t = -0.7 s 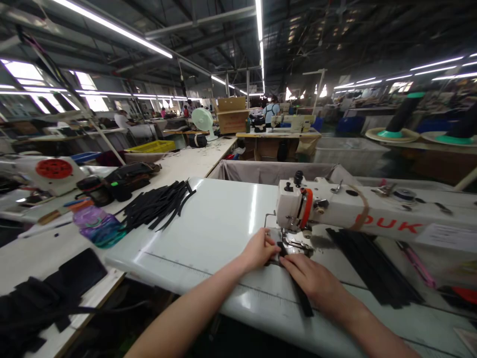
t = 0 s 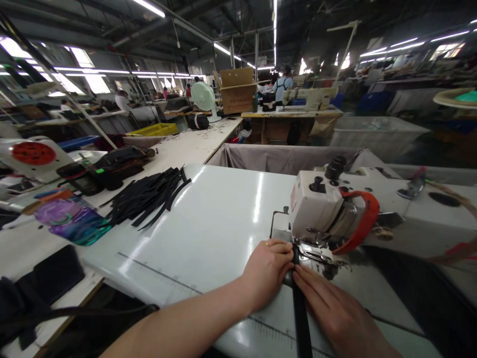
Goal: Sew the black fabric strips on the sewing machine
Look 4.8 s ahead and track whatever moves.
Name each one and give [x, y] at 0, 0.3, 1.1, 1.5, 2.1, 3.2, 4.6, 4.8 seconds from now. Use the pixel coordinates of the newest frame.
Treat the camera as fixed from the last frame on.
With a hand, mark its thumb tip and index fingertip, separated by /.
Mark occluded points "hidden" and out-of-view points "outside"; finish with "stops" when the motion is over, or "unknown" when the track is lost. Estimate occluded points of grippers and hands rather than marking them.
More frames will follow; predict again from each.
black fabric strip: [300, 306] [300, 306] [301, 304] [301, 303] [304, 298] [297, 251] [280, 228] [297, 287]
left hand: [296, 264]/[299, 265] [296, 265]/[299, 266] [297, 266]/[298, 266] [296, 266]/[297, 265] [298, 263]/[298, 262] [296, 257]/[300, 262] [279, 232]/[275, 237] [294, 266]/[295, 265]
right hand: [320, 298]/[293, 278] [320, 297]/[294, 278] [317, 295]/[295, 278] [315, 294]/[294, 277] [314, 289]/[295, 272] [318, 280]/[298, 265] [319, 282]/[299, 265] [309, 283]/[294, 270]

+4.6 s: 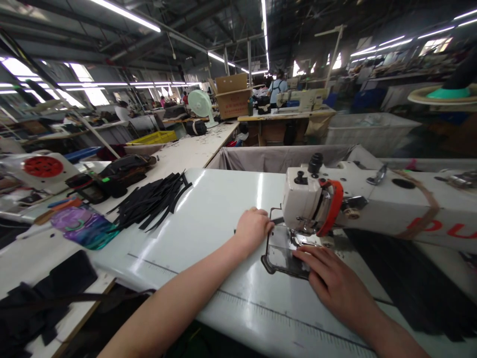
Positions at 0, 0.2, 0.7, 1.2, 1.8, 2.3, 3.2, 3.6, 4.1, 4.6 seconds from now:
black fabric strip: [277, 222] [293, 272] [294, 273] [294, 264] [293, 246] [292, 238] [292, 237] [292, 236] [234, 203] [225, 211]
black fabric strip: hidden hidden hidden hidden hidden hidden hidden hidden [359, 244] [308, 288]
left hand: [276, 225]/[272, 231] [290, 254]/[291, 254] [291, 260]/[294, 252] [289, 252]/[294, 247] [293, 254]/[294, 251] [291, 251]/[295, 246] [292, 249]/[297, 242] [282, 239]/[292, 236] [240, 223]/[248, 220] [300, 252]/[300, 251]
right hand: [312, 266]/[294, 253] [304, 268]/[290, 258] [304, 267]/[293, 258] [305, 268]/[293, 258] [305, 265]/[295, 258] [303, 262]/[294, 247] [305, 262]/[294, 247] [308, 262]/[296, 251] [361, 256]/[361, 258] [313, 286]/[293, 274]

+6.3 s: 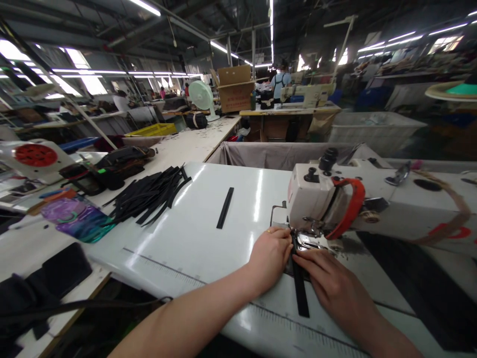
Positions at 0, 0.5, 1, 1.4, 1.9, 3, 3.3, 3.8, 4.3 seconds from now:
black fabric strip: [299, 275] [294, 253] [294, 240] [294, 239] [286, 222] [295, 275] [295, 273] [295, 259] [295, 243]
left hand: [294, 244]/[296, 250] [292, 243]/[296, 249] [294, 245]/[297, 253] [294, 248]/[296, 254] [281, 210]/[283, 213] [295, 266]/[297, 260] [294, 262]/[296, 258] [294, 253]/[296, 252] [296, 256]/[297, 255]
right hand: [312, 267]/[293, 257] [315, 276]/[299, 276] [313, 263]/[295, 250] [313, 263]/[296, 252] [312, 264]/[299, 256] [306, 277]/[297, 268] [307, 272]/[298, 265] [309, 275]/[299, 272] [308, 266]/[298, 256]

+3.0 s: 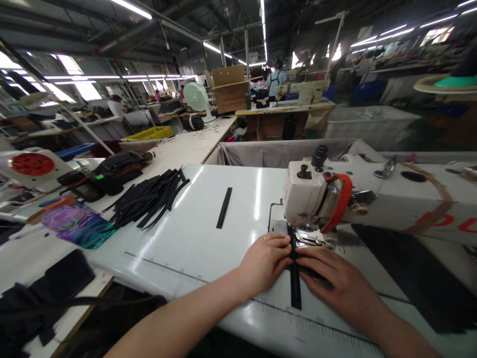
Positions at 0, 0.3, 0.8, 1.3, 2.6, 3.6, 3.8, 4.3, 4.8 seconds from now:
black fabric strip: [294, 271] [295, 268] [294, 255] [293, 239] [293, 234] [231, 208] stops
black fabric strip: hidden hidden hidden hidden hidden [339, 262] [308, 299] [297, 278] [296, 268]
left hand: [294, 261]/[296, 255] [293, 258]/[295, 253] [293, 249]/[295, 248] [295, 252]/[296, 250] [292, 244]/[293, 245] [297, 251]/[298, 244] [299, 246]/[300, 245] [290, 248]/[291, 248] [291, 245]/[296, 246]
right hand: [305, 271]/[296, 263] [306, 267]/[297, 260] [308, 270]/[298, 267] [306, 261]/[297, 251] [307, 257]/[298, 246] [346, 273]/[345, 270] [317, 283]/[295, 274] [306, 273]/[290, 259] [306, 264]/[292, 251]

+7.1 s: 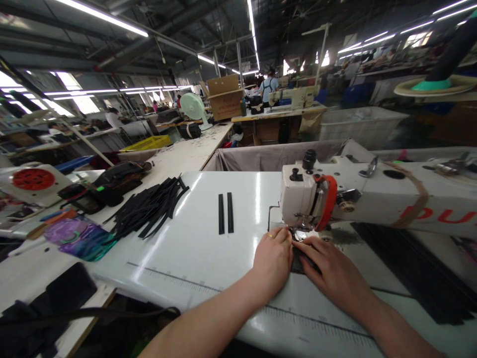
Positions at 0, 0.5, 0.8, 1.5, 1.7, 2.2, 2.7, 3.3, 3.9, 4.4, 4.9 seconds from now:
black fabric strip: [221, 214] [221, 214] [219, 206] [185, 205] stops
black fabric strip: [230, 213] [230, 213] [227, 203] [192, 207] stops
black fabric strip: [292, 236] [292, 234] [291, 233] [262, 240] [301, 283] [299, 284] [299, 284] [299, 284] [300, 285] [300, 284] [298, 275]
left hand: [293, 246]/[295, 239] [294, 251]/[298, 241] [230, 222]/[238, 213] [281, 234]/[277, 240] [292, 255]/[291, 255] [295, 259]/[294, 259] [294, 259]/[296, 257] [295, 256]/[298, 251] [294, 255]/[297, 248] [295, 255]/[296, 248] [293, 246]/[295, 245]
right hand: [303, 256]/[293, 244] [304, 257]/[294, 245] [305, 257]/[296, 247] [306, 257]/[294, 246] [303, 259]/[291, 249] [304, 260]/[293, 251] [304, 261]/[292, 252] [304, 260]/[293, 254] [301, 263]/[293, 254] [301, 272]/[294, 254] [300, 260]/[293, 248]

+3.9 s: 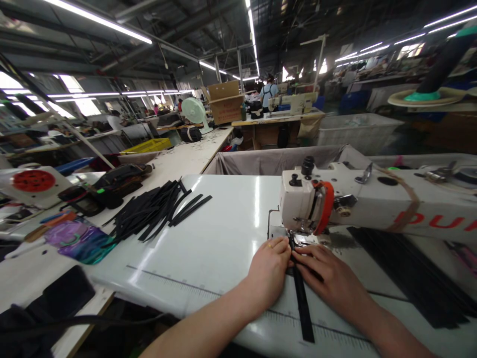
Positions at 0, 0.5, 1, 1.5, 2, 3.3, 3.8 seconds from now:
black fabric strip: [300, 289] [299, 288] [297, 279] [296, 274] [293, 253] [290, 240] [289, 239]
left hand: [293, 259]/[297, 252] [294, 259]/[296, 252] [293, 250]/[294, 249] [290, 250]/[295, 244] [290, 251]/[295, 245] [292, 249]/[295, 251] [281, 247]/[290, 247]
right hand: [301, 267]/[292, 258] [301, 276]/[293, 258] [299, 264]/[293, 252] [303, 284]/[301, 292] [304, 270]/[296, 271] [304, 258]/[293, 247] [305, 258]/[293, 249]

